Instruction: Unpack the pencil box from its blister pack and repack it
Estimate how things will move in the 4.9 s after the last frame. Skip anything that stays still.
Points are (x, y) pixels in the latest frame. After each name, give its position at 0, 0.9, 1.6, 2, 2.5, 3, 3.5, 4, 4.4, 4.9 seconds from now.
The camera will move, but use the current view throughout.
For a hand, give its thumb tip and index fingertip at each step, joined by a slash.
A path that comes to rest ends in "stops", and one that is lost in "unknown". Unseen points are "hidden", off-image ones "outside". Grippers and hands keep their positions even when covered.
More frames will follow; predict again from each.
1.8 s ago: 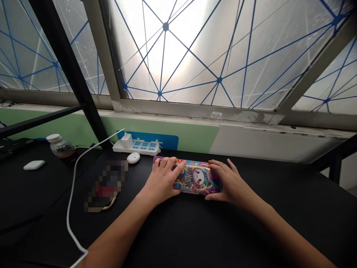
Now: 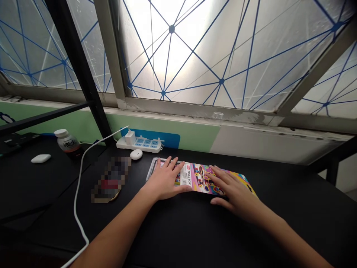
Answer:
green cartoon pencil box: hidden (185, 171) (183, 171) (184, 171) (194, 177) (189, 209) (194, 206) (191, 202) (188, 202) (180, 203)
colorful printed backing card: (215, 181) (210, 223) (184, 185) stops
clear plastic blister tray: (153, 168) (188, 173) (184, 161) (183, 162) (187, 170) stops
left hand: (192, 188)/(184, 162) (184, 173)/(181, 161) (180, 168)/(177, 159) (182, 171)/(176, 159) (179, 178)/(182, 165) (162, 215)/(161, 186) (163, 220)/(157, 180) (164, 206)/(158, 191) (160, 202)/(157, 195) (162, 214)/(156, 181)
right hand: (212, 198)/(205, 175) (186, 241)/(170, 221) (192, 172)/(193, 167) (192, 174)/(195, 166) (219, 183)/(216, 175) (212, 237)/(208, 206) (216, 184)/(216, 185) (223, 214)/(220, 195) (214, 197)/(212, 192) (184, 193)/(189, 192)

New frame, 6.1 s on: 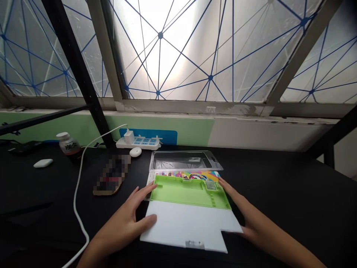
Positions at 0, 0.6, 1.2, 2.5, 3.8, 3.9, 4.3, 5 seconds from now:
green cartoon pencil box: (189, 196) (189, 192) (183, 161) (172, 171) (172, 171) (172, 171) (156, 167) (189, 175)
colorful printed backing card: (187, 176) (187, 176) (187, 176) (201, 205) (241, 182) (241, 183) (222, 188) (239, 185)
clear plastic blister tray: (185, 161) (185, 161) (185, 161) (170, 162) (172, 172) (172, 172) (152, 167) (189, 176)
left hand: (153, 212)/(153, 184) (148, 188)/(148, 176) (170, 172)/(163, 161) (173, 163)/(170, 153) (181, 173)/(176, 165) (181, 173)/(176, 165) (188, 177)/(187, 169) (167, 149)/(173, 153)
right hand: (225, 223)/(222, 182) (223, 208)/(220, 180) (204, 166)/(201, 156) (201, 180)/(209, 183) (228, 170)/(231, 170) (229, 170)/(232, 170) (211, 170)/(215, 175) (230, 176)/(226, 171)

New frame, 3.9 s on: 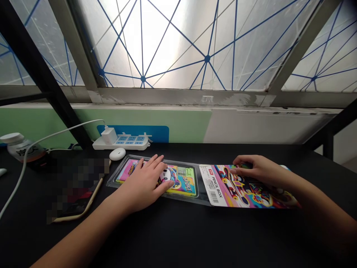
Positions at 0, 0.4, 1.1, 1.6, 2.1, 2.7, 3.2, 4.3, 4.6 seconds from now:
green cartoon pencil box: (162, 177) (140, 176) (183, 185) hidden hidden (187, 176) (190, 178) hidden hidden
colorful printed backing card: (247, 186) (225, 195) (244, 190) (191, 191) (188, 182) (191, 195) (192, 196) (179, 177) (188, 175)
clear plastic blister tray: (163, 179) (135, 176) (183, 186) hidden hidden (188, 177) (191, 179) hidden hidden
left hand: (173, 181)/(168, 169) (183, 187)/(181, 174) (154, 151)/(163, 155) (165, 159)/(167, 157) (172, 175)/(168, 158) (173, 193)/(171, 184) (175, 191)/(173, 165) (180, 202)/(172, 161) (179, 199)/(169, 158)
right hand: (231, 171)/(234, 170) (211, 174)/(215, 179) (234, 180)/(227, 172) (162, 175)/(166, 166) (217, 173)/(219, 162) (218, 200)/(198, 169) (209, 181)/(204, 159) (189, 202)/(179, 176) (205, 200)/(192, 174)

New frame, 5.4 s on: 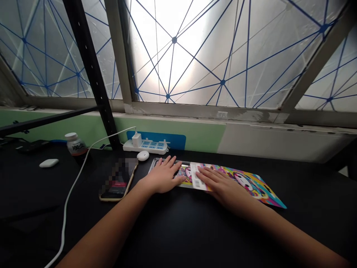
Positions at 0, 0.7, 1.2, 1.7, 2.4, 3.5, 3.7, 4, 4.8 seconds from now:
green cartoon pencil box: (185, 175) (191, 170) (193, 169) (193, 169) (209, 194) (209, 209) (211, 207) (210, 211) (196, 210)
colorful printed backing card: (233, 184) (209, 216) (199, 197) (192, 181) stops
clear plastic blister tray: (184, 173) (193, 171) stops
left hand: (187, 177)/(181, 162) (185, 169)/(185, 163) (185, 169)/(185, 162) (185, 171)/(183, 162) (172, 189)/(180, 180) (172, 216)/(163, 188) (170, 208)/(165, 189) (170, 203)/(165, 198) (173, 217)/(161, 177)
right hand: (207, 189)/(195, 175) (183, 240)/(170, 220) (175, 202)/(173, 206) (202, 174)/(201, 165) (235, 200)/(226, 190) (242, 212)/(228, 194) (242, 221)/(232, 196) (230, 196)/(227, 190) (194, 190)/(198, 191)

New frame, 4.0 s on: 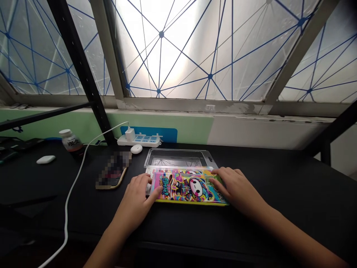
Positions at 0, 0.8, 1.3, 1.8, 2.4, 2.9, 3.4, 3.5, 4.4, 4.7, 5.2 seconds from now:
green cartoon pencil box: (189, 188) (176, 187) (180, 188) (187, 185) (183, 153) (177, 157) (172, 153) stops
colorful printed backing card: (181, 169) (181, 169) (181, 169) (181, 169) (181, 169) (181, 169) (189, 185) (197, 187) (224, 175) (228, 176) (242, 177)
clear plastic blister tray: (180, 159) (180, 159) (180, 159) (180, 159) (180, 159) (180, 159) (175, 157) (174, 156) (172, 161) (173, 162) (175, 164)
left hand: (159, 187)/(155, 184) (162, 197)/(151, 165) (149, 186)/(152, 175) (142, 181)/(150, 171) (166, 161)/(154, 140) (170, 157)/(163, 153) (177, 158)/(170, 148) (174, 156)/(169, 148) (173, 163)/(170, 153) unknown
right hand: (211, 178)/(211, 175) (181, 175)/(185, 176) (205, 235)/(199, 215) (221, 194)/(215, 178) (208, 166)/(208, 146) (193, 166)/(190, 157) (190, 202)/(180, 192) (196, 191)/(190, 186) (219, 162)/(225, 169) (216, 160)/(216, 160) (219, 161)/(223, 165)

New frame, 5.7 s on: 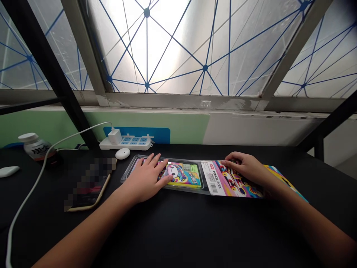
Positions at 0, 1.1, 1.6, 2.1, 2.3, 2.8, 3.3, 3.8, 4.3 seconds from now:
green cartoon pencil box: (169, 173) (169, 177) hidden hidden hidden (179, 169) (185, 172) (188, 170) hidden
colorful printed backing card: (245, 180) (216, 182) (189, 178) (188, 181) (187, 177) (179, 180) (185, 187) (189, 154) (180, 173)
clear plastic blister tray: (170, 174) (162, 178) hidden hidden hidden (179, 169) (185, 173) (189, 170) hidden
left hand: (172, 175)/(167, 160) (149, 147)/(158, 149) (153, 159)/(154, 147) (152, 159)/(147, 147) (152, 151)/(151, 150) (164, 157)/(163, 157) (169, 184)/(170, 159) (177, 179)/(174, 148) (176, 193)/(175, 176)
right hand: (221, 161)/(225, 165) (200, 176)/(197, 165) (184, 166)/(186, 159) (205, 170)/(207, 168) (207, 167)/(212, 163) (209, 180)/(208, 180) (203, 176)/(202, 160) (207, 182)/(206, 152) (195, 193)/(185, 176)

